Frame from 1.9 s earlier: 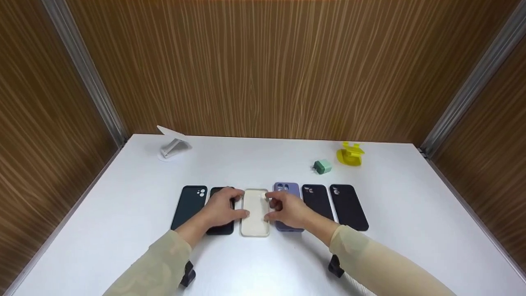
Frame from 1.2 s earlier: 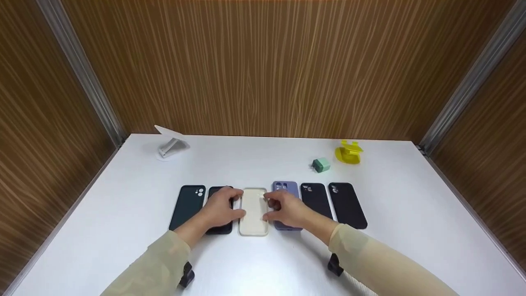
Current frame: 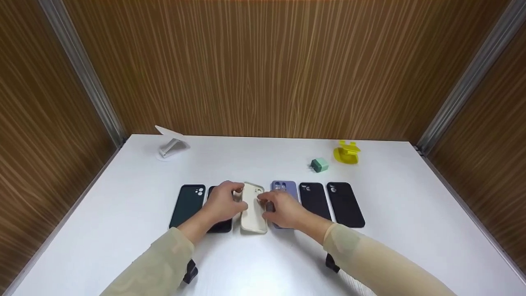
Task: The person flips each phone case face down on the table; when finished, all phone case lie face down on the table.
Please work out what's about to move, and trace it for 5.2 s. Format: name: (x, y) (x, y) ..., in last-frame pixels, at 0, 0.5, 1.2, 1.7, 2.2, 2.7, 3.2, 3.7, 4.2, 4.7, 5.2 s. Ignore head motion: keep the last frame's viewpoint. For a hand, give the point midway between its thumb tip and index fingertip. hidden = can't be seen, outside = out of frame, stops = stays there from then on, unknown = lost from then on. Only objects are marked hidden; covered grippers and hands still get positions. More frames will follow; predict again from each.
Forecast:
cream phone case: (253, 208) (251, 207) (255, 205) (259, 205) (260, 205) (261, 206) (266, 206) (265, 200) (258, 195) (257, 196) (255, 203)
left hand: (248, 192) (248, 191) (256, 190) (263, 192) (264, 193) (263, 192) (266, 192) (266, 188) (254, 182) (252, 185) (251, 191)
right hand: (265, 204) (263, 201) (263, 191) (264, 187) (264, 186) (266, 188) (271, 187) (274, 184) (274, 179) (273, 184) (272, 194)

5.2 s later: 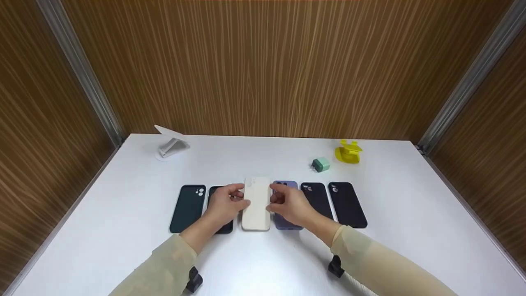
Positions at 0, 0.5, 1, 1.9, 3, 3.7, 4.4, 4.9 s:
left hand: (252, 191) (252, 194) (251, 193) (217, 185) (216, 197) (215, 197) (214, 196) (219, 188)
right hand: (273, 195) (272, 195) (272, 197) (252, 189) (234, 201) stops

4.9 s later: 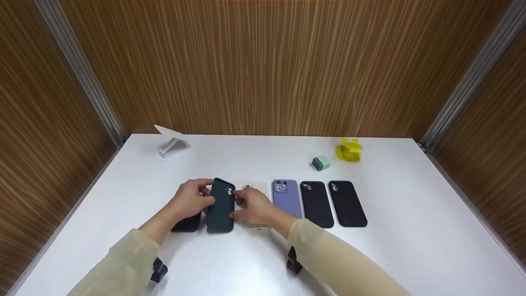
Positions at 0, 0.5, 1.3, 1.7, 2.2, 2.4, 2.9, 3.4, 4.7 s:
dark green phone case: (221, 205) (223, 203) (224, 201) (227, 201) (233, 202) (233, 202) (235, 201) (236, 194) (224, 198)
left hand: (218, 188) (222, 185) (227, 183) (231, 185) (236, 189) (238, 191) (240, 192) (238, 187) (220, 184)
right hand: (236, 202) (235, 202) (238, 191) (239, 185) (242, 182) (242, 182) (243, 182) (247, 175) (243, 183)

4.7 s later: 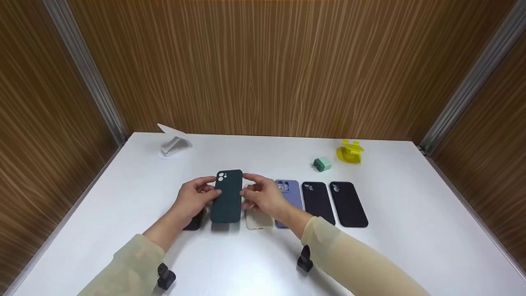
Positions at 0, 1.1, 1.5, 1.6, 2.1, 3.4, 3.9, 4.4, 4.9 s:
left hand: (223, 184) (222, 189) (222, 190) (222, 190) (223, 191) (210, 183) (187, 184) (185, 189) (186, 192)
right hand: (246, 182) (244, 190) (244, 192) (245, 192) (245, 191) (244, 189) (224, 187) (208, 186) (206, 192)

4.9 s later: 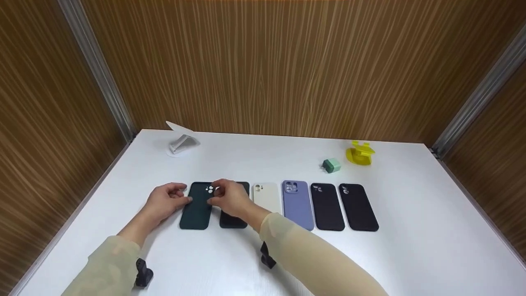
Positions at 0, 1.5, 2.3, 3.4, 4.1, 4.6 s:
dark green phone case: (197, 205) (198, 204) (201, 200) (205, 199) (215, 199) (216, 200)
left hand: (194, 191) (195, 191) (201, 180) (208, 179) (220, 184) (218, 189)
right hand: (214, 191) (214, 198) (215, 198) (218, 186) (224, 181) (226, 181)

